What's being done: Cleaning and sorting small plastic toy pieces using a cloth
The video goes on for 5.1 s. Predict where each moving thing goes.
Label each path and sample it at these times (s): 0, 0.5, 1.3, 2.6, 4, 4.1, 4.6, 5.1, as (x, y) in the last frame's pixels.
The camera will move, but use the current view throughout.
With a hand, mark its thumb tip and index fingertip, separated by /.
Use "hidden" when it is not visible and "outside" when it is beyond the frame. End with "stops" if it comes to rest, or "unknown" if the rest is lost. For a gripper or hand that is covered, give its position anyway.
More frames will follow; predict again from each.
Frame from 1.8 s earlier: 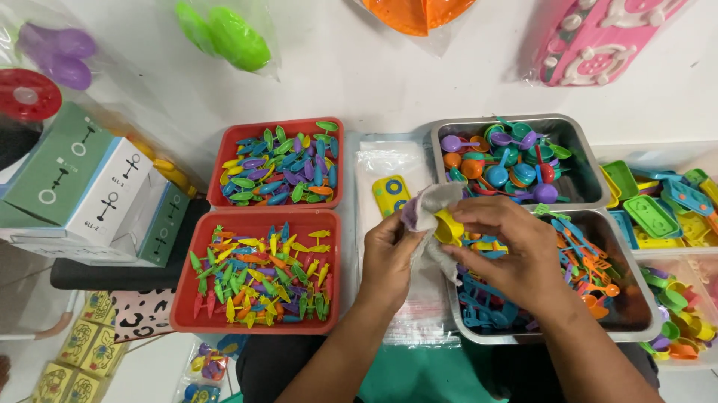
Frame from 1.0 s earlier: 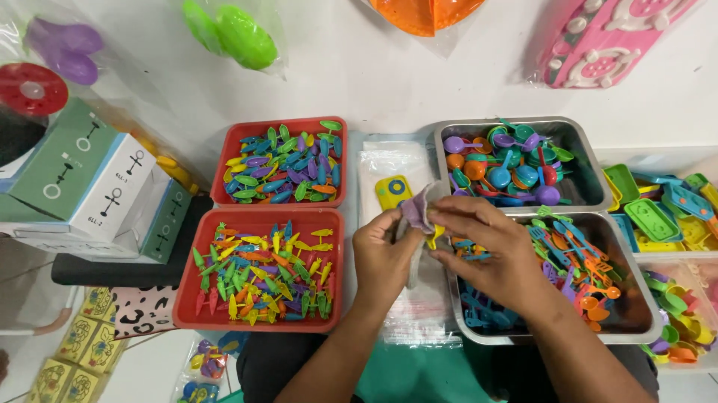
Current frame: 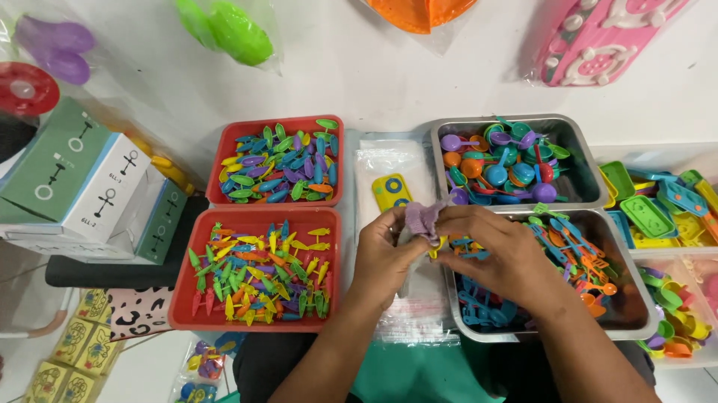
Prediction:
gray and purple cloth: (420, 222) (418, 222) (349, 203) (347, 197) (364, 197) (363, 195) (356, 197) (385, 200)
yellow toy cup: (438, 245) (439, 246) (458, 211) (394, 180) stops
left hand: (434, 244)/(428, 215) (433, 245)/(429, 224) (328, 189)/(350, 192) (359, 193)/(344, 177) (349, 182)/(356, 182) (348, 183)/(355, 182) (334, 182)/(349, 188) (356, 199)/(377, 201)
right hand: (431, 252)/(427, 230) (435, 246)/(424, 233) (458, 222)/(458, 194) (540, 180)/(534, 169) (519, 144)/(509, 133) (516, 144)/(509, 130) (485, 191)/(479, 185) (427, 221)/(418, 211)

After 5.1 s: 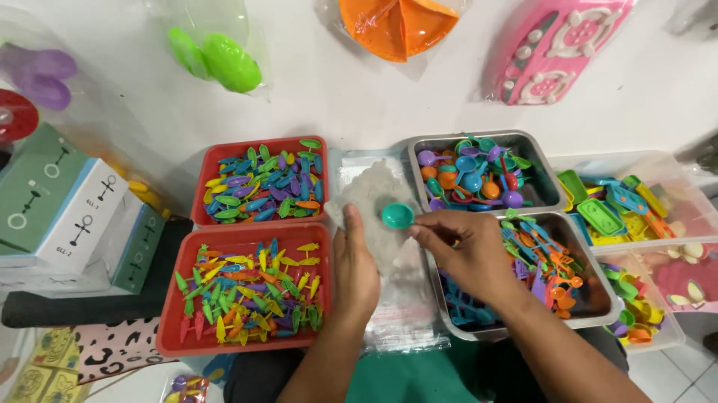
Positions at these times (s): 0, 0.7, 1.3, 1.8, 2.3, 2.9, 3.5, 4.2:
gray and purple cloth: (374, 213) (403, 219) (438, 255) (405, 230) (391, 224) (385, 214) (438, 255) (327, 210)
teal toy pan: (397, 216) (416, 224) (423, 235) (428, 244) (406, 233) (402, 220) (449, 223) (389, 250)
left hand: (348, 213)/(365, 215) (415, 231)/(418, 226) (427, 255)/(425, 262) (395, 234)/(402, 243) (395, 230)/(401, 224) (389, 230)/(394, 252) (440, 245)/(425, 278) (331, 192)/(324, 194)
right hand: (414, 230)/(406, 221) (424, 244)/(418, 244) (448, 261)/(455, 267) (441, 245)/(431, 251) (427, 250)/(414, 251) (430, 238)/(430, 237) (452, 222)/(445, 211) (404, 250)/(410, 232)

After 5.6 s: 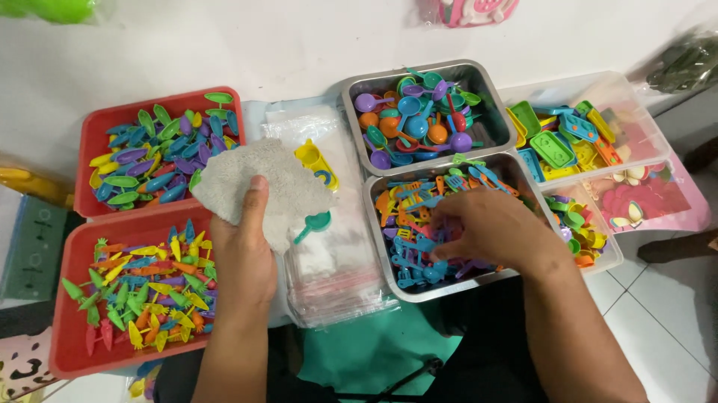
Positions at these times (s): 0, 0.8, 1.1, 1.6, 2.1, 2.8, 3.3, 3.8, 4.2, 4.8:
gray and purple cloth: (261, 186) (295, 187) (296, 190) (335, 203) (351, 192) (341, 198) (336, 208) (338, 208) (350, 210) (348, 188)
blue toy cutlery set: (432, 237) (433, 200) (458, 167) (373, 206) (375, 196) (385, 187) (372, 205) (371, 207) (382, 214) (391, 206)
left hand: (268, 175)/(262, 160) (310, 183)/(306, 184) (309, 180)/(313, 196) (366, 211)/(360, 204) (373, 228)/(355, 262) (351, 209)/(349, 194) (353, 202)/(339, 228) (356, 207)/(345, 231) (371, 211)/(359, 235) (346, 212)/(352, 232)
right hand: (432, 254)/(437, 232) (450, 204)/(452, 201) (480, 168)/(488, 177) (389, 214)/(391, 212) (370, 221)/(378, 176) (404, 179)/(404, 172) (395, 194)/(391, 181) (395, 203)/(387, 181) (387, 208)/(384, 192) (401, 197)/(397, 183)

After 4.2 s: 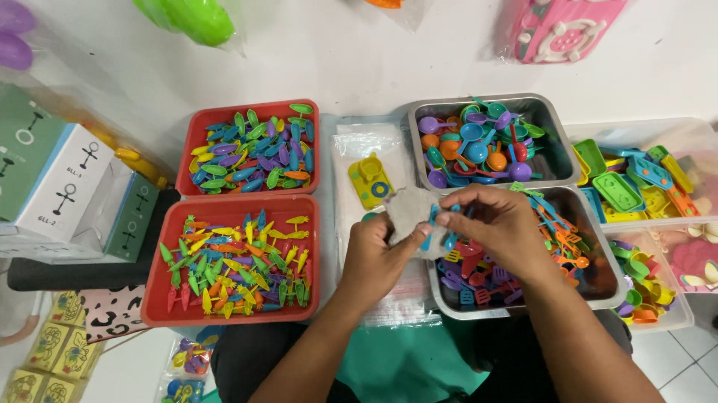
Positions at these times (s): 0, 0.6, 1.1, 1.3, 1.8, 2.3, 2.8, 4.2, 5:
gray and purple cloth: (413, 217) (412, 198) (434, 216) (436, 231) (433, 235) (419, 229) (420, 230) (417, 238) (417, 224)
blue toy cutlery set: (440, 226) (446, 221) (458, 220) (453, 228) (451, 229) (434, 253) (441, 224) (437, 212) (432, 215)
left hand: (432, 221)/(418, 241) (407, 219)/(410, 238) (411, 236)/(422, 242) (428, 236)/(433, 232) (435, 238)/(436, 236) (428, 219)/(423, 232) (433, 229)/(428, 217) (425, 221)/(417, 232) (426, 227)/(424, 231)
right hand: (442, 223)/(442, 208) (458, 214)/(455, 200) (468, 197)/(473, 187) (449, 212)/(452, 199) (445, 214)/(448, 206) (436, 225)/(426, 215) (450, 208)/(448, 195) (443, 215)/(446, 205) (440, 211)/(443, 203)

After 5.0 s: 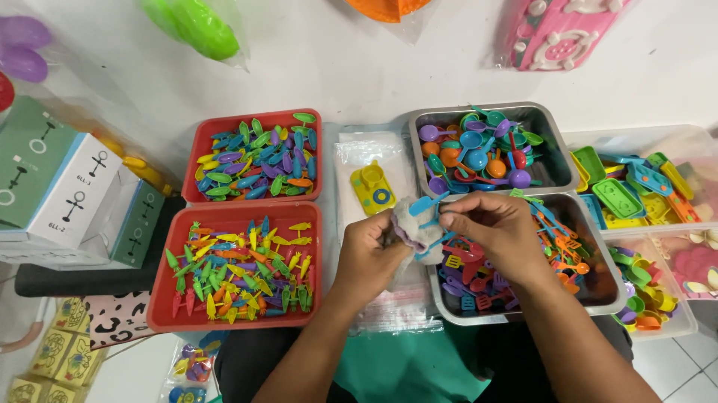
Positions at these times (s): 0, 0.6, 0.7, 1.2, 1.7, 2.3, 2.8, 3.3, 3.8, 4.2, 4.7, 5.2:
gray and purple cloth: (416, 229) (411, 223) (409, 223) (404, 224) (403, 222) (407, 223) (421, 228) (397, 222) (324, 199) (406, 230) (413, 238) (423, 279)
blue toy cutlery set: (431, 221) (440, 198) (440, 198) (425, 197) (419, 193) (409, 194) (436, 203) (458, 204) (391, 221) (360, 207) stops
left hand: (425, 232)/(423, 237) (412, 209)/(409, 210) (412, 213)/(405, 204) (416, 218)/(403, 201) (415, 218)/(406, 205) (419, 212)/(414, 204) (437, 246)/(429, 228) (378, 201)/(396, 207) (326, 193)/(323, 181) (399, 239)/(408, 216) (403, 214)/(392, 235) (437, 262)/(433, 223)
right hand: (439, 217)/(442, 210) (455, 199)/(456, 197) (461, 195)/(460, 195) (435, 224)/(435, 215) (429, 232)/(424, 221) (424, 230)/(426, 220) (439, 218)/(437, 198) (470, 195)/(469, 189) (407, 220)/(403, 191) (420, 222)/(411, 212) (429, 224)/(438, 222) (421, 275)/(412, 253)

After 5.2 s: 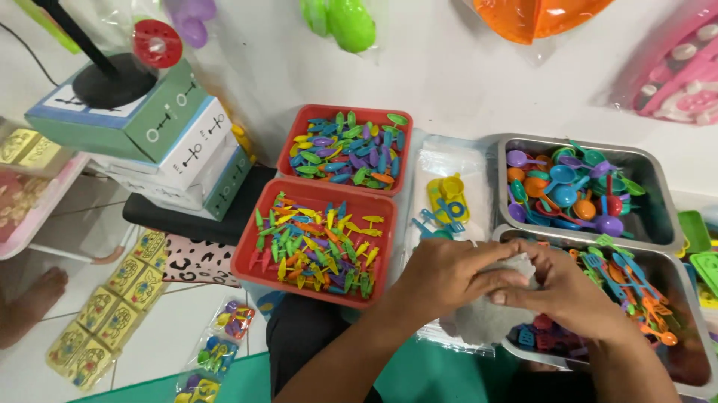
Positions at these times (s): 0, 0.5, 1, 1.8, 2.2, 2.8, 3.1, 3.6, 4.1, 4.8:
gray and purple cloth: (494, 298) (549, 234) (554, 235) (506, 236) (507, 253) (516, 266) (513, 267) (514, 266) (506, 265) (517, 269)
small blue toy fish: hidden hidden hidden (489, 228) (489, 246) (497, 249) (488, 245) hidden hidden hidden
left hand: (518, 284)/(520, 245) (392, 163)/(375, 165) (377, 153)/(368, 133) (498, 245)/(491, 223) (491, 252)/(500, 238) (496, 250)/(502, 238) (493, 249)/(496, 236) (493, 250)/(499, 241) (486, 250)/(500, 229) (493, 263)/(513, 239)
right hand: (489, 295)/(483, 271) (561, 221)/(560, 213) (560, 226)/(554, 216) (507, 251)/(509, 217) (506, 262)/(504, 230) (519, 251)/(511, 253) (503, 257)/(514, 236) (503, 252)/(503, 250) (495, 246)/(498, 252) (493, 267)/(515, 266)

